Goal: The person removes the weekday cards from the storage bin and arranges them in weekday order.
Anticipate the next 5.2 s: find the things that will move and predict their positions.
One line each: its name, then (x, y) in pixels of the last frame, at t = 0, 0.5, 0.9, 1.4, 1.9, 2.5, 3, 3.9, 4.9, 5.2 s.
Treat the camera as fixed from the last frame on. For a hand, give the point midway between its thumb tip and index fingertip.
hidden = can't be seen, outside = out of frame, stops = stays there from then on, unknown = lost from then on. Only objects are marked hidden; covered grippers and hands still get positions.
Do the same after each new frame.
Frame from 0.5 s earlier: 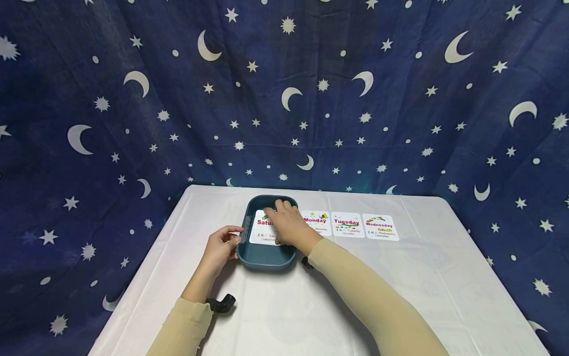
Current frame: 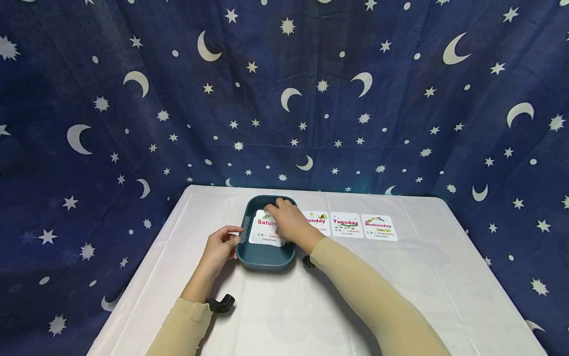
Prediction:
Saturday flashcard: (267, 227) (268, 230) (268, 229) (271, 226) (278, 216) (291, 217) (309, 222) (346, 244) (380, 257) (386, 258)
right hand: (272, 220) (276, 216) (276, 215) (280, 214) (288, 205) (302, 206) (319, 210) (353, 230) (386, 244) (391, 245)

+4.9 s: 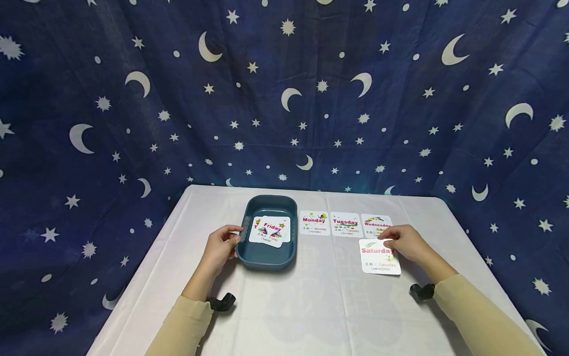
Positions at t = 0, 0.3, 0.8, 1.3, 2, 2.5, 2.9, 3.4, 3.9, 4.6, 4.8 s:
right hand: (385, 244) (391, 245) (395, 246) (395, 246) (396, 244) (399, 235) (397, 227) (372, 220) (342, 219) (308, 218) (300, 216)

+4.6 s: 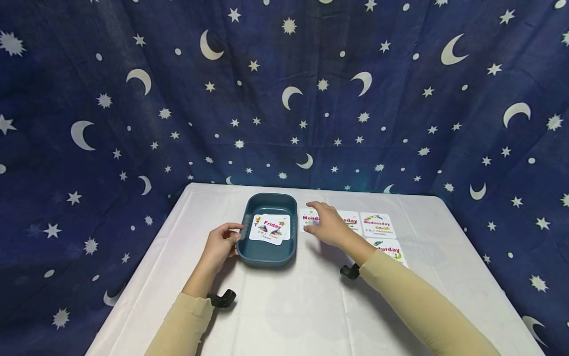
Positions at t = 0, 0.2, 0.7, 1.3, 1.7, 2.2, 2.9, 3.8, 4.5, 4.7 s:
right hand: (308, 216) (300, 214) (283, 216) (265, 220) (265, 221) (268, 226) (269, 227) (268, 224) (275, 218) (276, 217)

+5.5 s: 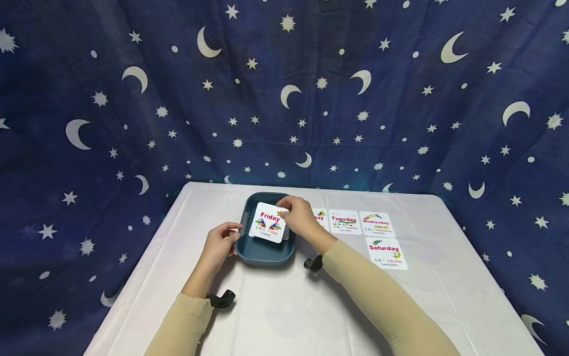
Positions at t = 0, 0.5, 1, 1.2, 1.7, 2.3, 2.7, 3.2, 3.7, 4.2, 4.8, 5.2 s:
Friday flashcard: (269, 222) (278, 220) (297, 225) (305, 226) (326, 235) (344, 242) (349, 247) stops
right hand: (280, 210) (291, 209) (310, 214) (319, 216) (339, 223) (354, 230) (356, 235) (358, 238) (358, 240) (358, 238) (360, 231) (351, 227)

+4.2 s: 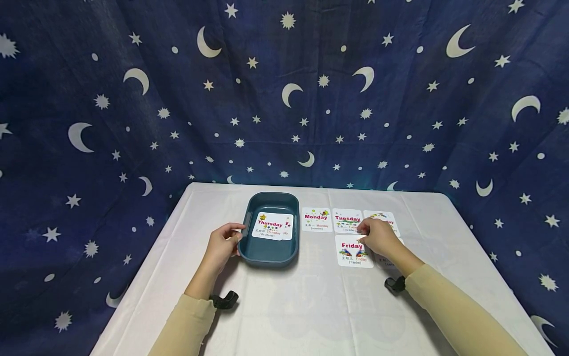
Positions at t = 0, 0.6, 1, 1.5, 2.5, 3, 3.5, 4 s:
right hand: (362, 238) (364, 231) (355, 227) (337, 222) (298, 214) (280, 218) (271, 220) (267, 222)

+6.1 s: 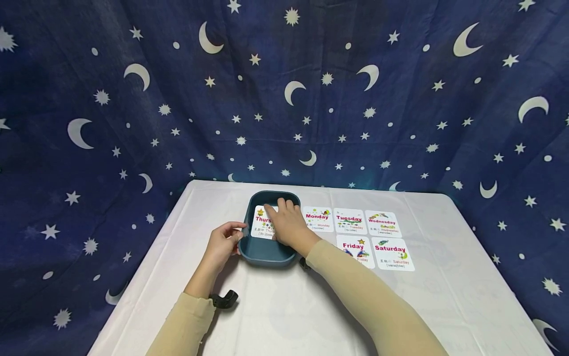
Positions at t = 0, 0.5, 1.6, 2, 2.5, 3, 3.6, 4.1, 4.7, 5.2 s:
Thursday flashcard: (269, 222) (268, 223) (270, 222) (270, 224) (271, 220) (273, 217) (283, 215) (302, 217) (320, 230) (320, 244)
right hand: (269, 222) (270, 221) (274, 214) (277, 211) (280, 205) (283, 203) (296, 203) (317, 206) (334, 219) (332, 231)

